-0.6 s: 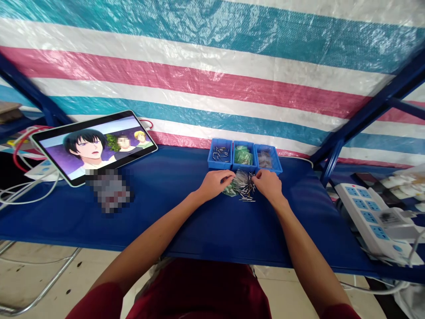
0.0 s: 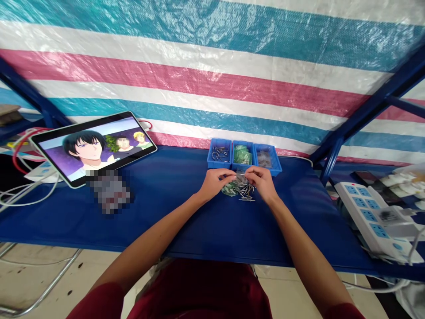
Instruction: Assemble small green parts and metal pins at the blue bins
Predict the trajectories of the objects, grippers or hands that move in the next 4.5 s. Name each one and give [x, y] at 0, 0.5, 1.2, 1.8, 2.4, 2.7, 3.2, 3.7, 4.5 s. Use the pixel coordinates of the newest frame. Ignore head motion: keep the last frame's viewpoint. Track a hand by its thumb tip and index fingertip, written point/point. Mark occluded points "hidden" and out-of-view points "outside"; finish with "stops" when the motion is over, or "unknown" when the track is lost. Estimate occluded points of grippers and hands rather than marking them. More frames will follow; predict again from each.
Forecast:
metal pin: [242, 175] [236, 172] [228, 176] [233, 179] [234, 175] [236, 173] [236, 171] hidden hidden
left hand: [237, 176]/[237, 174] [234, 172]/[233, 171] [230, 178]/[229, 180] [234, 186]/[232, 187] [233, 175]/[233, 177] [235, 173]/[234, 172] [233, 176]/[239, 173] [227, 166]/[232, 166] [228, 175]/[234, 175]
right hand: [246, 174]/[246, 179] [240, 172]/[240, 175] [253, 168]/[250, 171] [242, 176]/[242, 179] [241, 175]/[239, 178] [238, 174]/[237, 176] [245, 170]/[242, 170] [238, 204]/[242, 197] [244, 192]/[243, 194]

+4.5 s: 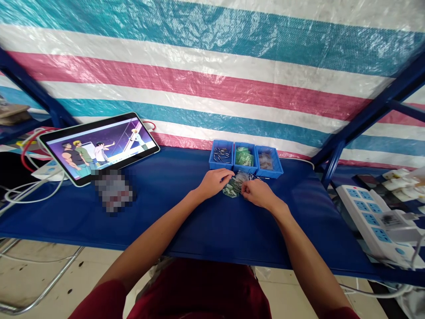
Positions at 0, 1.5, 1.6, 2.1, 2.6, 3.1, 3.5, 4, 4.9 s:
left hand: [230, 176]/[235, 176] [236, 174]/[235, 172] [237, 174]/[235, 172] [234, 174]/[238, 171] [238, 178]/[235, 172] [237, 175]/[236, 173] [227, 148]/[229, 139] [233, 178]/[236, 180] [234, 176]/[237, 173]
right hand: [245, 193]/[244, 196] [241, 174]/[244, 176] [240, 174]/[243, 176] [246, 170]/[244, 173] [239, 176]/[239, 180] [241, 174]/[240, 177] [242, 176]/[242, 180] [242, 195]/[243, 193] [246, 174]/[247, 175]

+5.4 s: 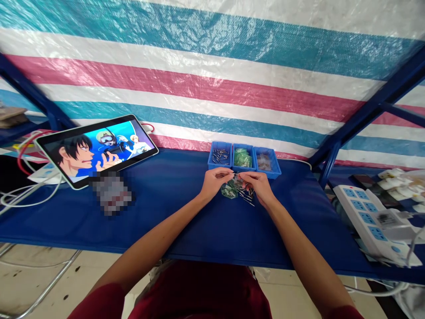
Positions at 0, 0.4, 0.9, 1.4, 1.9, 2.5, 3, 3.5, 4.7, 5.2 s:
left hand: [235, 176]/[233, 173] [231, 171]/[231, 172] [229, 170]/[235, 166] [230, 177]/[234, 177] [231, 181]/[236, 181] [236, 179]/[236, 173] [233, 174]/[233, 173] [232, 178]/[234, 176] [228, 169]/[231, 170] [230, 180]/[234, 180]
right hand: [240, 175]/[238, 177] [240, 175]/[237, 178] [242, 175]/[240, 179] [245, 201]/[246, 196] [248, 191]/[246, 193] [244, 173]/[244, 174] [240, 174]/[238, 176] [242, 173]/[240, 177] [241, 200]/[244, 193] [244, 192]/[244, 186]

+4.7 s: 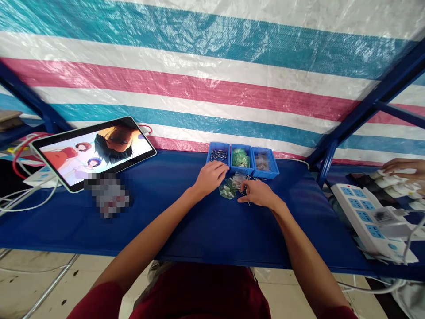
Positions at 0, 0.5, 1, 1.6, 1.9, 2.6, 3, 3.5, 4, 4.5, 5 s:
metal pin: hidden hidden hidden [241, 175] [236, 176] [236, 176] [234, 177] [231, 173] [234, 177] [235, 178] hidden
left hand: [226, 170]/[229, 170] [229, 180]/[232, 180] [229, 181]/[232, 180] [231, 179]/[233, 175] [232, 178]/[232, 176] [232, 178]/[232, 176] [231, 177]/[230, 177] [229, 173]/[231, 173] [233, 181]/[234, 177] [235, 179]/[233, 177] [223, 161]/[227, 159]
right hand: [239, 201]/[242, 193] [242, 193]/[242, 186] [241, 189]/[243, 190] [242, 175]/[243, 175] [240, 174]/[237, 174] [239, 175]/[240, 176] [236, 177]/[237, 182] [239, 174]/[238, 179] [237, 176]/[237, 181] [236, 176]/[237, 181] [240, 179]/[244, 184]

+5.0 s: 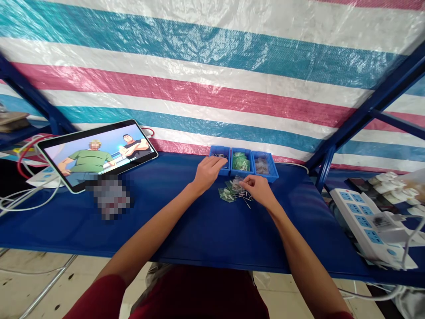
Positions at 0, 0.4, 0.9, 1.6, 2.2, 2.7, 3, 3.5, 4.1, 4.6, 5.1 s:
left hand: [223, 164]/[228, 162] [227, 178]/[231, 177] [229, 182]/[233, 183] [229, 182]/[233, 182] [232, 181]/[231, 179] [230, 179]/[230, 180] [232, 184]/[235, 183] [236, 189]/[236, 181] [235, 182]/[233, 181] [216, 167]/[225, 165] [228, 183]/[233, 184]
right hand: [240, 182]/[244, 187] [244, 203]/[247, 200] [248, 196]/[246, 198] [250, 180]/[250, 181] [239, 179]/[236, 180] [239, 176]/[237, 183] [241, 176]/[239, 182] [234, 184]/[234, 187] [236, 182]/[235, 185] [246, 199]/[245, 194] [247, 192]/[246, 194]

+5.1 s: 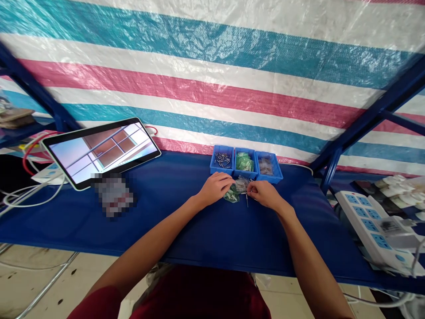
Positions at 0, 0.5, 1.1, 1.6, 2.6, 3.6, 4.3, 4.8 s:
small clear plastic bag: [241, 185] [241, 185] [241, 185] [241, 185] [241, 185] [241, 185] [239, 178] [251, 173]
metal pin: hidden [240, 182] [235, 178] [238, 180] [235, 173] hidden hidden hidden
left hand: [232, 183]/[236, 185] [238, 183]/[238, 181] [232, 180]/[237, 178] [235, 183]/[237, 181] [228, 176]/[235, 174] [232, 185]/[234, 186] [233, 177]/[233, 178] [230, 176]/[227, 183]
right hand: [250, 193]/[249, 195] [241, 180]/[242, 185] [246, 171]/[245, 177] [241, 180]/[240, 183] [246, 179]/[245, 184] [244, 189]/[239, 187] [243, 180]/[240, 172] [255, 171]/[253, 173]

